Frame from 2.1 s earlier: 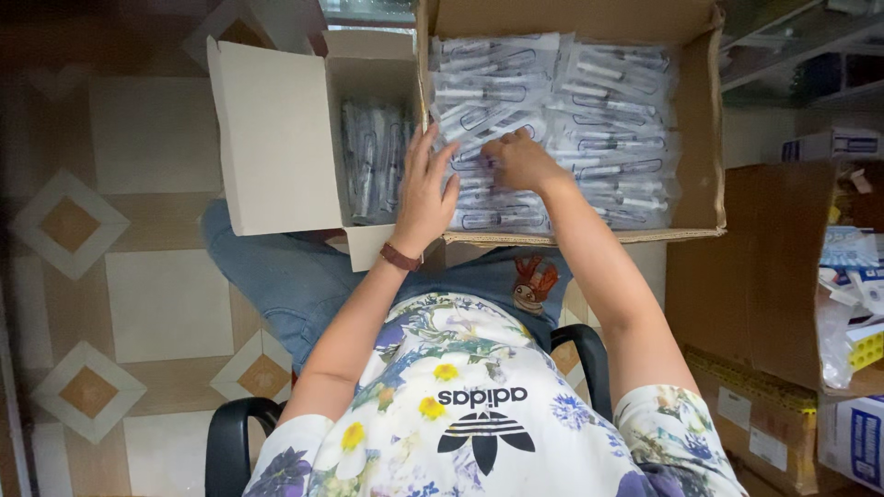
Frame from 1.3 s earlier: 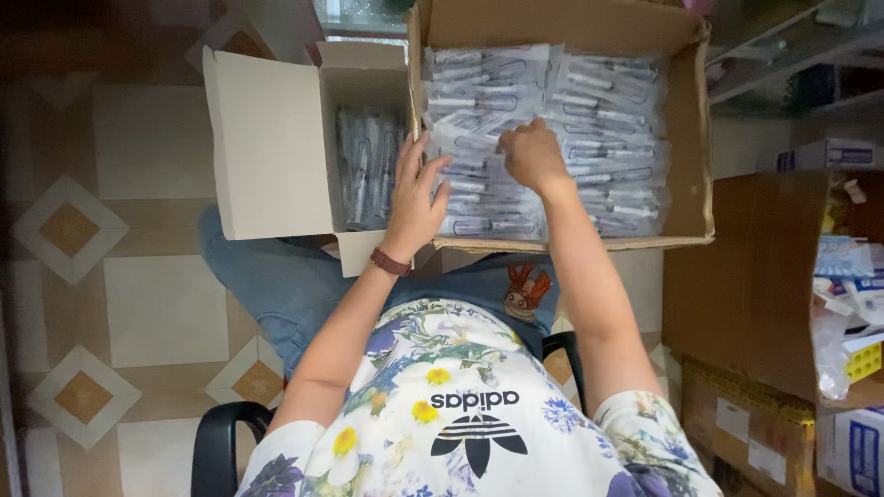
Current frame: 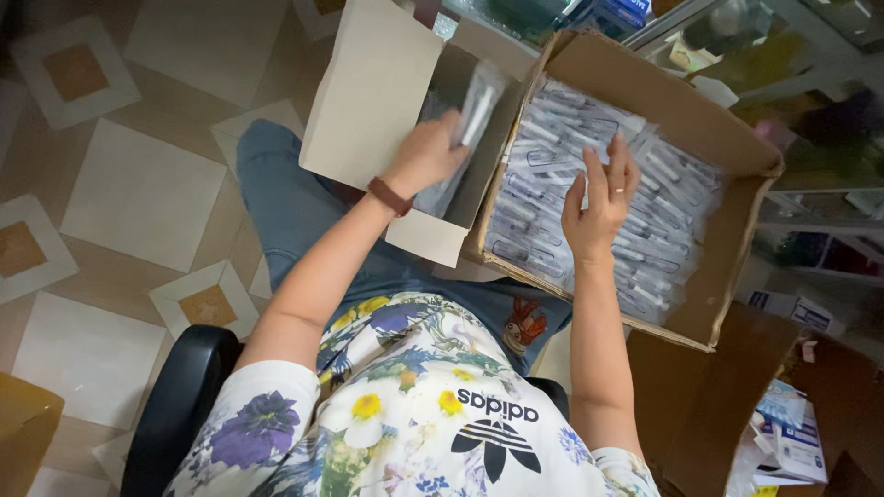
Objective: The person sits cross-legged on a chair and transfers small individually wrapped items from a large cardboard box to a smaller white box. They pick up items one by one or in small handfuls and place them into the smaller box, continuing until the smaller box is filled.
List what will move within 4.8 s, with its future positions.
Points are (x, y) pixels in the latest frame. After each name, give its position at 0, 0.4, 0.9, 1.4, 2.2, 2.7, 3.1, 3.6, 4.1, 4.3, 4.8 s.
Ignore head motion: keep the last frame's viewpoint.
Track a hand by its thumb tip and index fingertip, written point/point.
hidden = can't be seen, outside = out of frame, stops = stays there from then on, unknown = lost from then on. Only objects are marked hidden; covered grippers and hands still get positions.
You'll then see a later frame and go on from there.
wrapped syringe: (475, 110) (457, 145) (459, 153) hidden hidden hidden hidden hidden hidden hidden hidden
wrapped syringe: hidden hidden hidden hidden (548, 173) (549, 166) (497, 109) (446, 108) (431, 138) stops
left hand: (463, 147)/(455, 126) (459, 166)/(455, 154) (444, 181)/(443, 176) (514, 191)/(530, 138) (498, 186)/(520, 151) (538, 201)/(535, 165) (501, 136)/(495, 108) (438, 121)/(435, 102) (425, 158)/(443, 140) (424, 154)/(425, 153) (431, 168)/(432, 166)
right hand: (585, 174)/(586, 152) (581, 177)/(574, 157) (579, 175)/(577, 159) (547, 200)/(550, 175) (553, 190)/(561, 190) (545, 194)/(546, 190) (541, 187)/(543, 188) stops

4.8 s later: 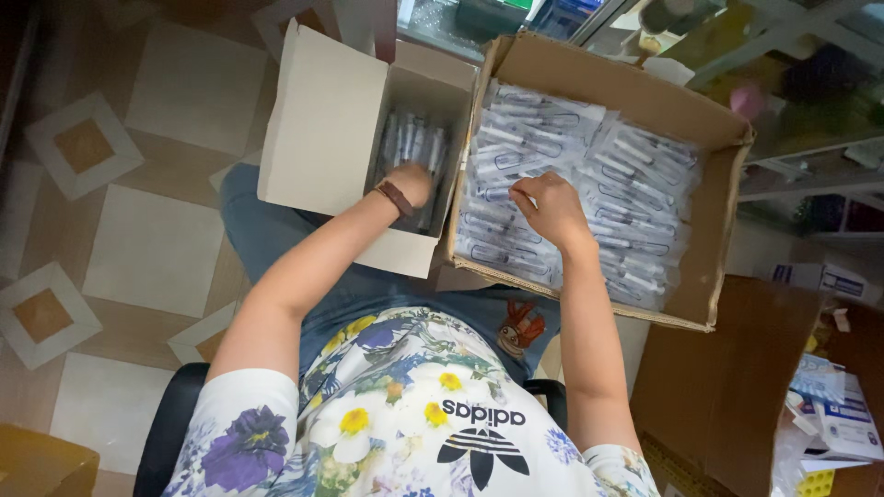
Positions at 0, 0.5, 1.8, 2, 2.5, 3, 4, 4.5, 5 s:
wrapped syringe: hidden hidden (512, 217) (511, 213) (535, 173) (531, 181) (432, 175) (432, 178) (426, 172)
left hand: (418, 187)/(418, 185) (411, 179)/(414, 162) (486, 211)/(497, 184) (483, 213)/(495, 184) (487, 195)/(507, 169) (473, 170)/(485, 145) (424, 217)/(428, 212) (416, 216)/(416, 212) (412, 215)/(411, 212)
right hand: (512, 195)/(515, 192) (511, 196)/(513, 193) (512, 230)/(504, 209) (511, 217)/(515, 206) (543, 183)/(537, 183) (548, 193)/(531, 188) (515, 202)/(513, 190) (511, 208)/(513, 195) (511, 232)/(510, 210)

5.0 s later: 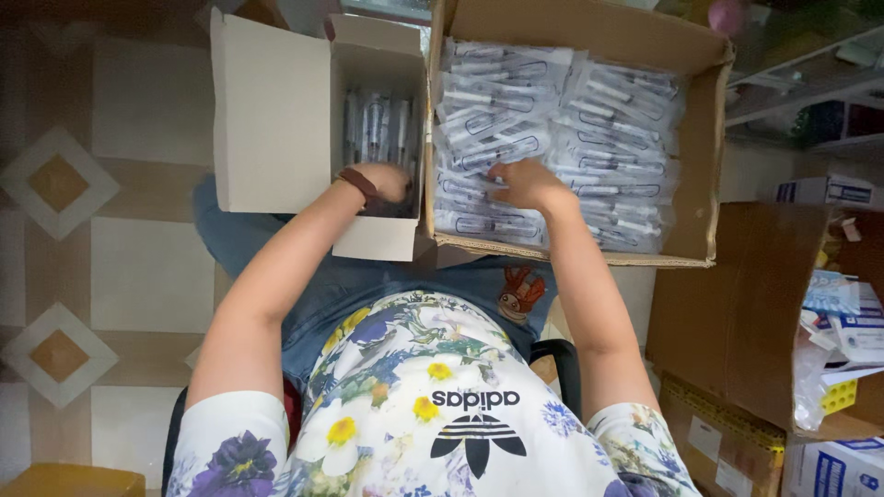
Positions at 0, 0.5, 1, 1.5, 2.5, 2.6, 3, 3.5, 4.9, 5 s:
wrapped syringe: hidden (492, 188) (496, 138) (488, 166) (390, 128) (391, 130) (399, 138) (401, 144) hidden hidden
left hand: (394, 196)/(394, 192) (404, 141)/(414, 131) (423, 145)/(427, 115) (468, 179)/(490, 153) (382, 130)/(375, 112) (382, 133)/(376, 117) (407, 159)/(406, 141) (406, 172)/(406, 163) (386, 150)/(386, 153) (386, 143)/(384, 141)
right hand: (496, 199)/(492, 175) (496, 198)/(491, 179) (501, 161)/(507, 160) (506, 194)/(491, 184) (491, 184)/(491, 167) (491, 185)/(492, 166) (490, 188)/(492, 168) stops

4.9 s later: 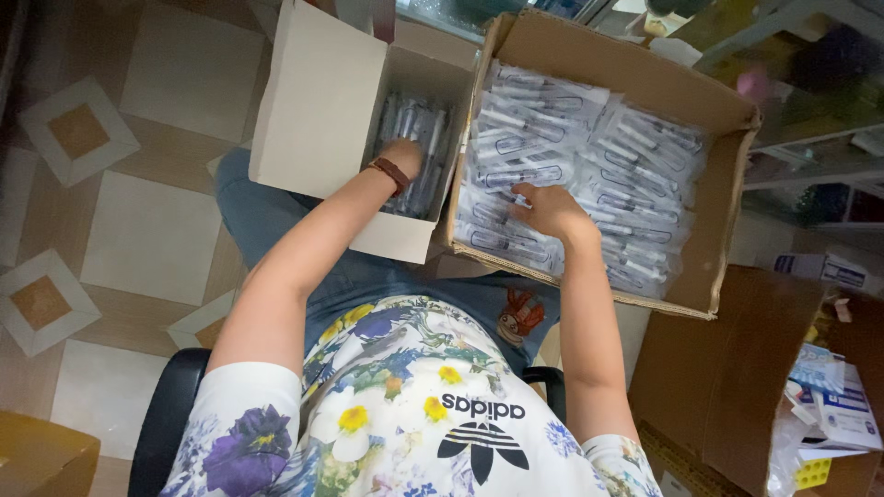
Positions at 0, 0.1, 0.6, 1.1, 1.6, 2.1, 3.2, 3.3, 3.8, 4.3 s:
wrapped syringe: hidden hidden hidden (514, 216) (523, 212) (541, 165) (448, 131) (423, 118) (410, 128) (409, 150)
left hand: (409, 157)/(408, 159) (411, 150)/(408, 148) (464, 164)/(459, 126) (437, 145)/(440, 117) (443, 152)/(446, 128) (454, 163)/(460, 141) (455, 136)/(465, 115) (430, 127)/(436, 99) (421, 125)/(426, 129) (411, 161)/(413, 148)
right hand: (514, 210)/(517, 189) (513, 211)/(517, 189) (508, 220)/(509, 195) (513, 233)/(513, 204) (522, 218)/(525, 211) (549, 163)/(553, 172) (545, 188)/(534, 171) (531, 189)/(523, 174) (516, 188)/(510, 172) (505, 194)/(501, 177)

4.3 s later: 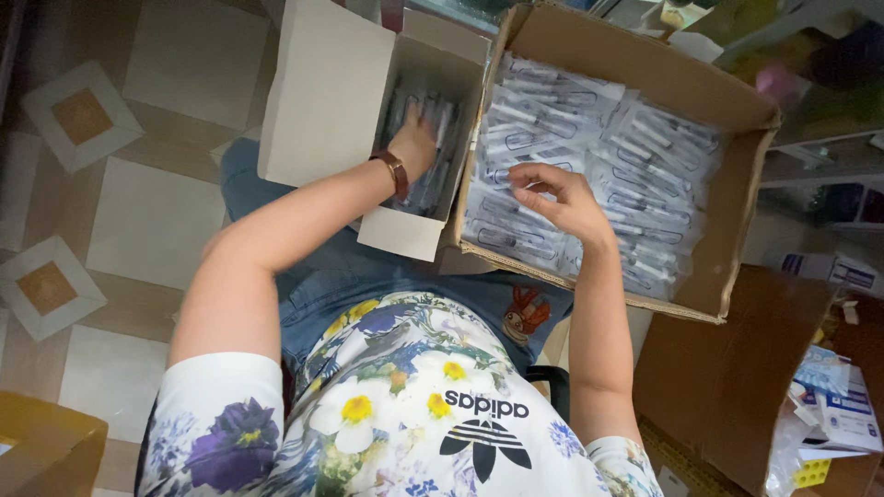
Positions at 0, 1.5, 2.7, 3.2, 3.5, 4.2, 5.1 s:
wrapped syringe: (418, 145) (413, 138) (409, 126) stops
wrapped syringe: hidden hidden (552, 136) (544, 170) (537, 191) (478, 117) (450, 152)
left hand: (421, 157)/(422, 143) (423, 152)/(424, 139) (491, 206)/(494, 176) (503, 201)/(520, 161) (499, 227)/(537, 180) (466, 172)/(474, 152) (449, 170)/(450, 166)
right hand: (517, 194)/(514, 176) (549, 177)/(551, 162) (568, 152)/(576, 141) (561, 153)/(554, 141) (532, 157)/(534, 142) (567, 138)/(580, 117) (568, 142)/(561, 122)

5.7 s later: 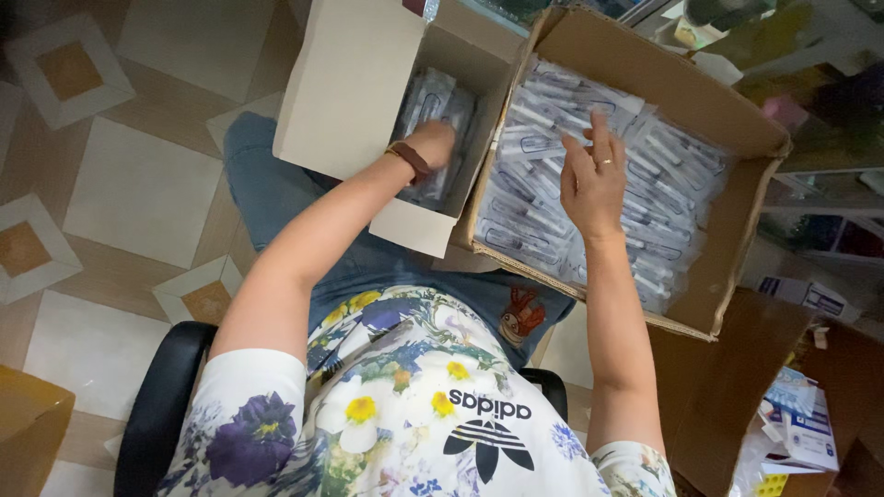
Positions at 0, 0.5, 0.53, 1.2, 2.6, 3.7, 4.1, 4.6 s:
wrapped syringe: hidden hidden hidden hidden (546, 139) (449, 140) (445, 145) (442, 148)
left hand: (441, 160)/(442, 150) (437, 148)/(438, 144) (438, 146)/(439, 141) (408, 186)/(410, 181) (576, 192)/(580, 186) (455, 140)/(450, 119) (437, 168)/(438, 164) (435, 169)/(439, 161)
right hand: (572, 153)/(564, 139) (573, 154)/(567, 140) (574, 153)/(569, 140) (539, 196)/(539, 183) (558, 184)/(558, 163) (591, 154)/(582, 147) (577, 158)/(574, 151) (560, 166)/(560, 158)

